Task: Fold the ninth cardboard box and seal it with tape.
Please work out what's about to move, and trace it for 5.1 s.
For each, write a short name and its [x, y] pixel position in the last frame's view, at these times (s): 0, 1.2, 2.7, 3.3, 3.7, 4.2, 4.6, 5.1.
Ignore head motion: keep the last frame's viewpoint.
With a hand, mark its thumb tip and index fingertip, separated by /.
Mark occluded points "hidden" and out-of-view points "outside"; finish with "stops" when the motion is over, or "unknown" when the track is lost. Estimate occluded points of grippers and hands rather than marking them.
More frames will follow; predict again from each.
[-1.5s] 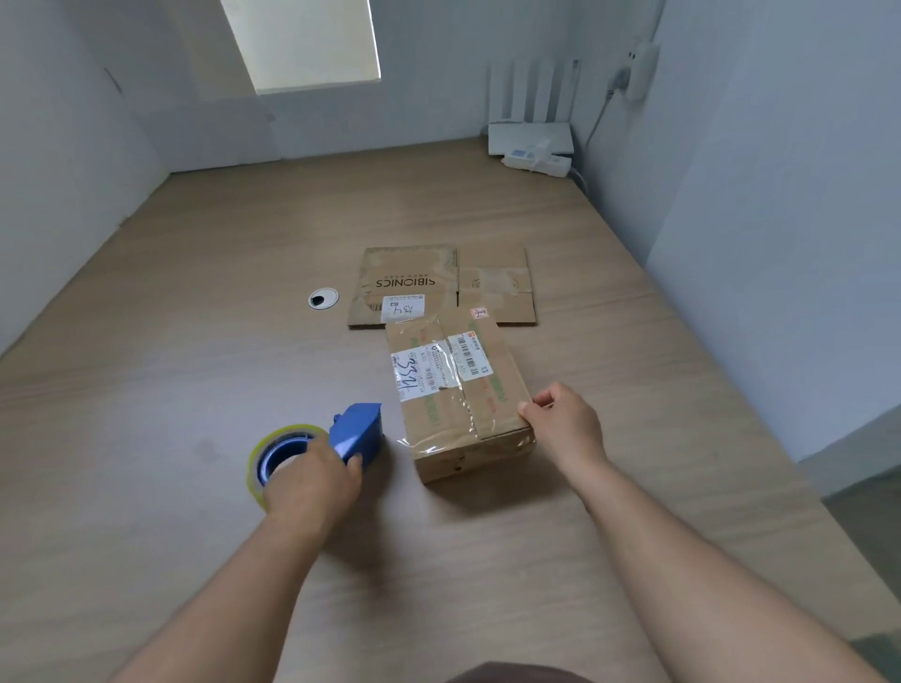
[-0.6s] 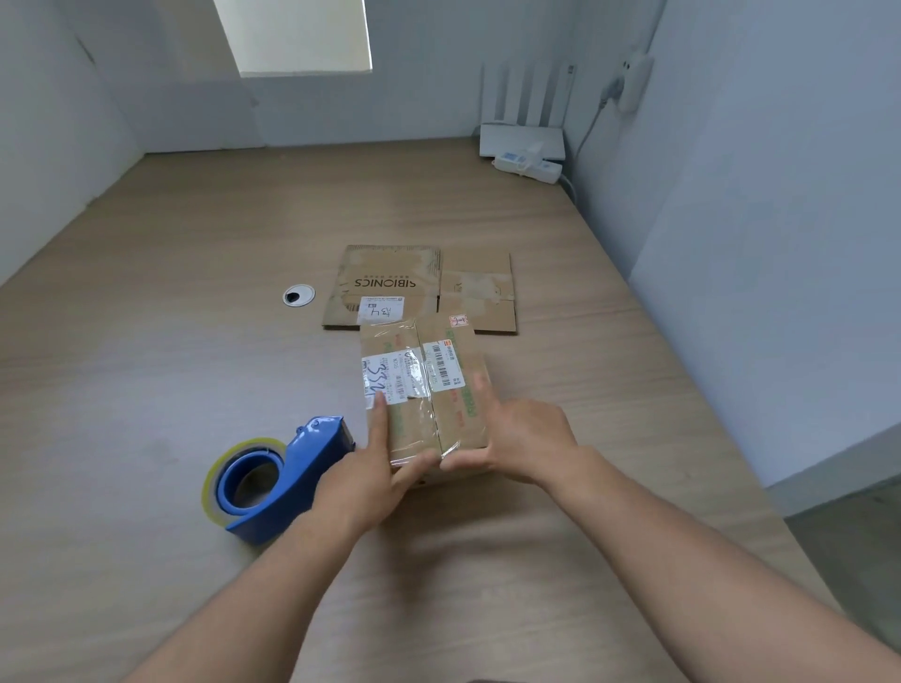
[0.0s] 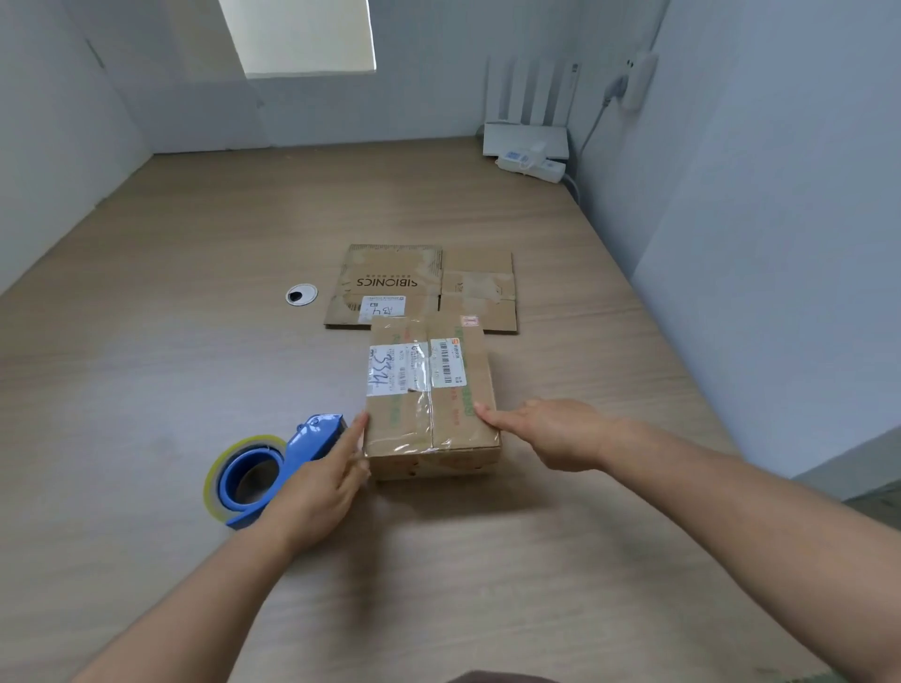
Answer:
cardboard box with green print: [429, 397] [430, 392] [446, 413] [435, 415] [434, 417] [459, 417] [445, 464] [423, 456]
left hand: [368, 458]/[364, 405] [398, 452]/[385, 423] [385, 374]/[388, 401] [427, 413]/[392, 417] [335, 410]/[356, 346] [415, 411]/[420, 393] [429, 393]/[413, 413] [329, 395]/[276, 387]
right hand: [524, 424]/[468, 391] [508, 460]/[491, 404] [505, 365]/[501, 414] [465, 413]/[495, 404] [541, 445]/[525, 439] [536, 458]/[521, 441] [475, 425]/[519, 371] [522, 363]/[533, 393]

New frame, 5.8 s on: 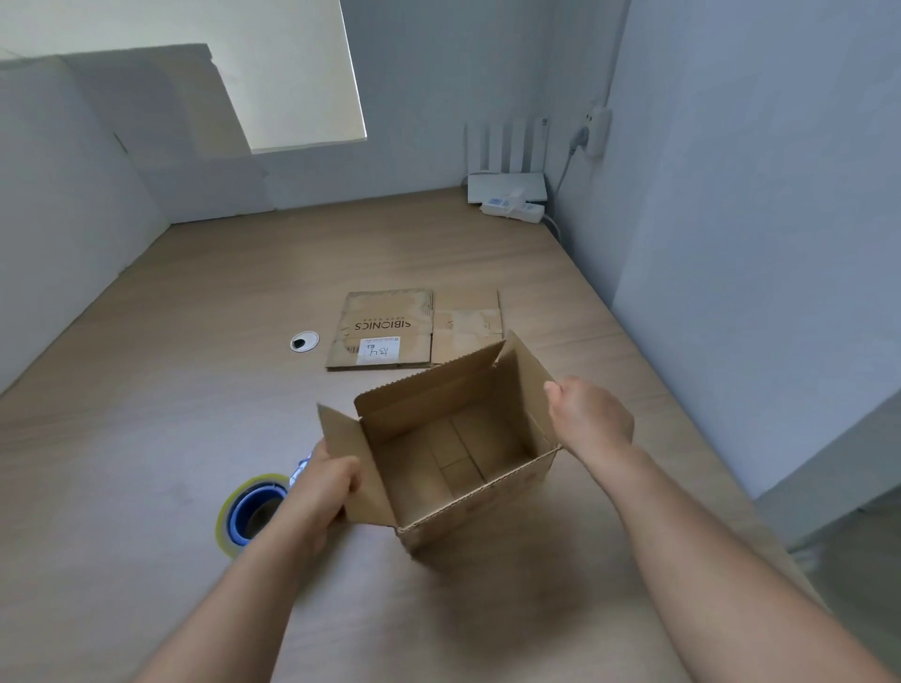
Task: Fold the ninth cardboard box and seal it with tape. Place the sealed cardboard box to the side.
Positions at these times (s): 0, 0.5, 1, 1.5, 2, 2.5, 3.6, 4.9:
cardboard box with green print: [448, 453] [448, 444] [461, 447] [246, 486] outside hidden hidden hidden
left hand: [357, 476]/[354, 451] [398, 405]/[342, 365] [390, 439]/[388, 482] [183, 588]/[240, 630] outside unknown
right hand: [558, 374]/[562, 395] [498, 427]/[546, 474] [552, 448]/[547, 457] [377, 409]/[370, 412] outside unknown

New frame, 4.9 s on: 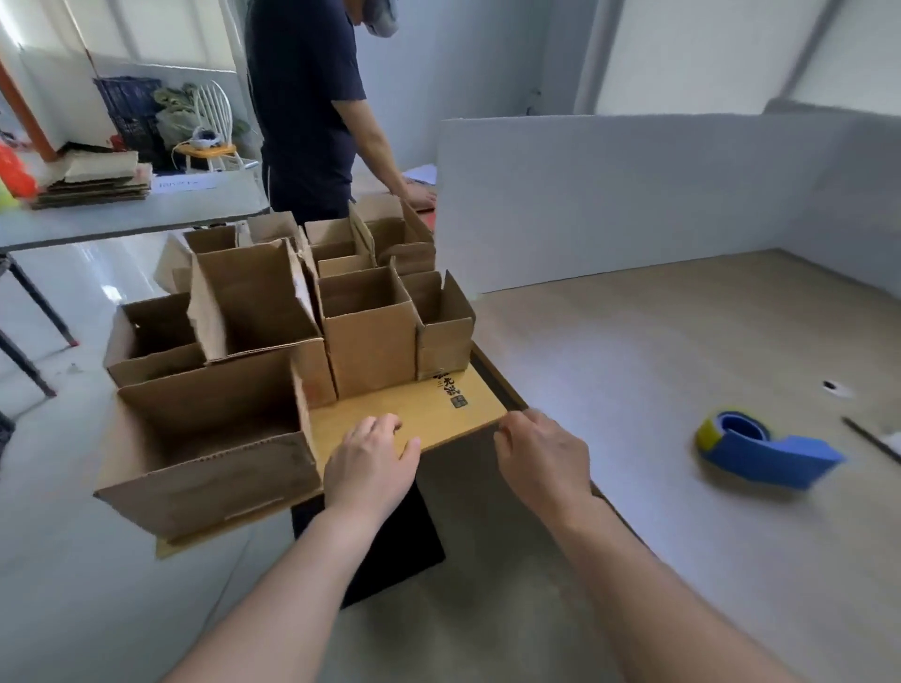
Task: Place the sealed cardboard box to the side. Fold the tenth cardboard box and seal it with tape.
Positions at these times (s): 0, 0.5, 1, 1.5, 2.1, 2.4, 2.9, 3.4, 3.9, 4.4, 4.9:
SIBIONICS cardboard box: [878, 439] [878, 439] [878, 439] outside outside outside outside outside outside outside outside
left hand: [416, 426]/[399, 410] [763, 443]/[735, 424] outside [891, 438]/[861, 418] outside outside outside outside outside outside outside
right hand: [500, 418]/[499, 424] [863, 479]/[859, 489] outside outside outside outside outside outside outside outside outside

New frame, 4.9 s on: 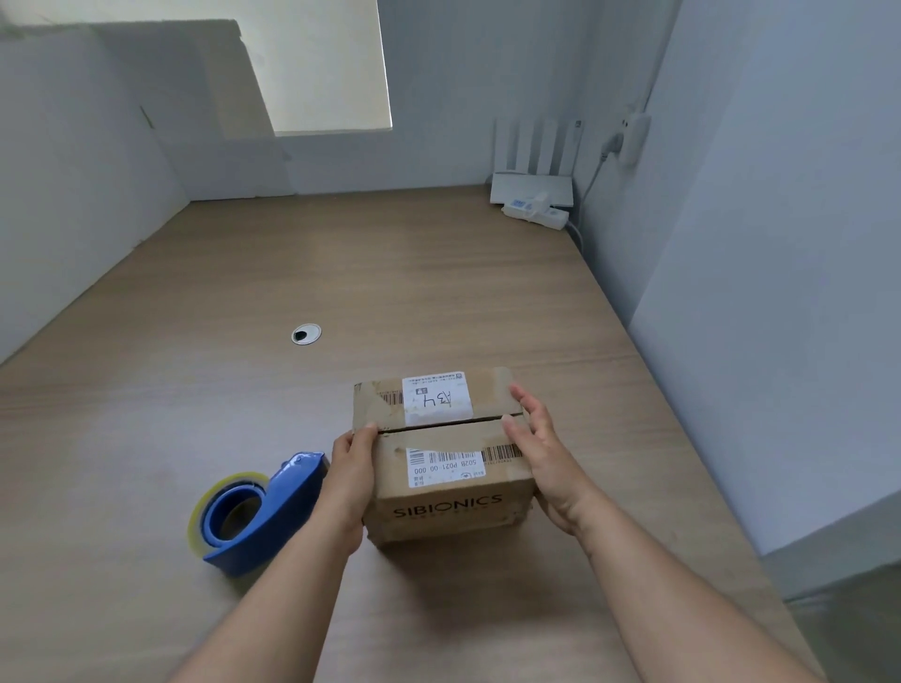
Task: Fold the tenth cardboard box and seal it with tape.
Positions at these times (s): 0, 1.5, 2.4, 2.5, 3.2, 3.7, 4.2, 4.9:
SIBIONICS cardboard box: [443, 453] [446, 468] [437, 482] [437, 481] [436, 493] [433, 495] [442, 508] [454, 515]
blue tape dispenser: [259, 515] [259, 515] [259, 515] [259, 515] [259, 515] [263, 502] [395, 485] [400, 492]
left hand: [369, 423]/[373, 430] [370, 438]/[387, 449] [394, 470]/[345, 435] [405, 485]/[366, 444] [399, 479]/[370, 447] [304, 504]/[268, 521] [423, 488]/[391, 478] [425, 494]/[394, 475]
right hand: [496, 417]/[505, 386] [507, 442]/[518, 402] [494, 470]/[500, 438] [493, 467]/[500, 431] [481, 480]/[494, 439] [479, 475]/[488, 432] [477, 473]/[485, 430] [461, 463]/[463, 468]

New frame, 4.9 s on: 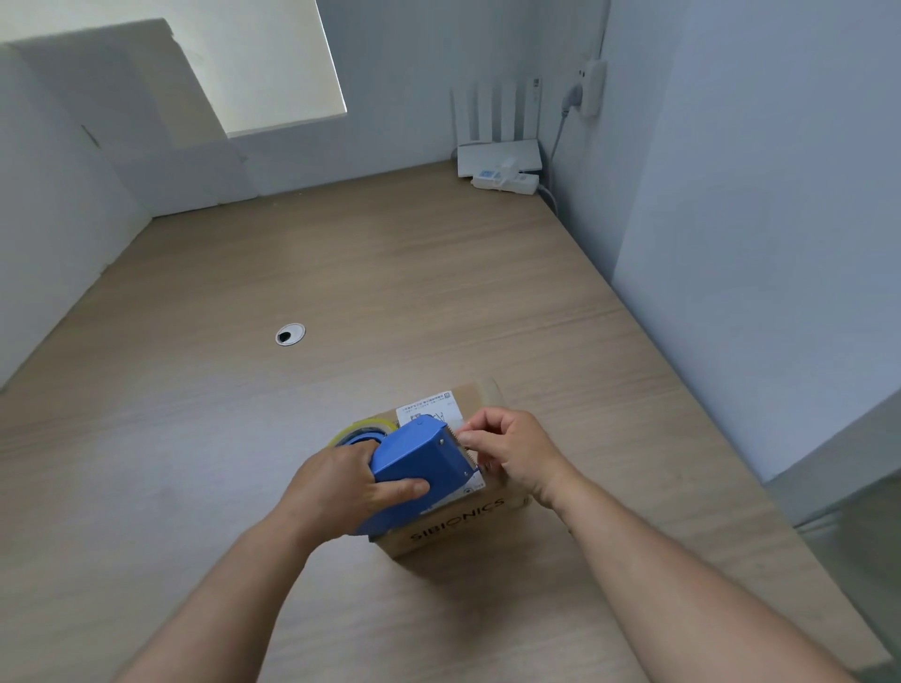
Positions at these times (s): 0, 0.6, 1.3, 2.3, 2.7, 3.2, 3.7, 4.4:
SIBIONICS cardboard box: [458, 486] [449, 464] [457, 463] [455, 471] [457, 470] [459, 482] [440, 469] [427, 472]
blue tape dispenser: [401, 472] [346, 468] [382, 443] [407, 437] [405, 439] [325, 463] [257, 528] [247, 476]
left hand: [426, 470]/[394, 457] [388, 433]/[336, 448] [429, 417]/[382, 424] [453, 415]/[405, 420] [452, 415]/[405, 422] [368, 436]/[345, 464] [306, 486]/[273, 518] [277, 480]/[256, 489]
right hand: [459, 435]/[460, 439] [479, 411]/[478, 427] [526, 415]/[516, 422] [528, 425]/[542, 437] [521, 404]/[519, 431] [494, 411]/[497, 429] [490, 412]/[495, 426] [487, 418]/[493, 444]

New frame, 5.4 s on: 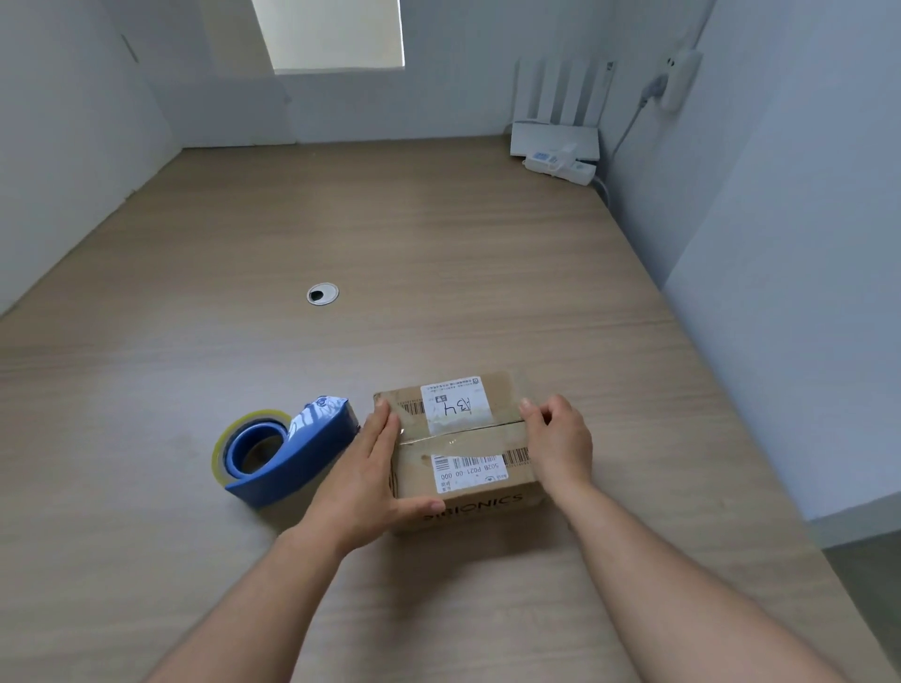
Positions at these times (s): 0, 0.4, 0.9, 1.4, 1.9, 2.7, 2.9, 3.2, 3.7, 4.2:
SIBIONICS cardboard box: [459, 451] [460, 443] [486, 460] [487, 427] [461, 451] [488, 516] stops
blue tape dispenser: [284, 452] [284, 452] [284, 452] [284, 452] [287, 445] [396, 465] [404, 490] [404, 509] [271, 573] [322, 552]
left hand: [444, 496]/[387, 401] [436, 416]/[361, 425] [444, 522]/[403, 448] [492, 491]/[427, 426] [340, 451]/[289, 437] [386, 495]/[394, 457] [399, 525]/[406, 468] [425, 518]/[404, 487] [324, 555]/[272, 556] [373, 512]/[314, 532]
right hand: [528, 399]/[536, 423] [525, 399]/[535, 420] [485, 378]/[507, 372] [473, 461]/[476, 409] [492, 525]/[467, 446] [452, 429]/[447, 396] [473, 429]/[468, 426] [493, 420]/[502, 445] [560, 465]/[568, 492] [551, 479]/[558, 500]

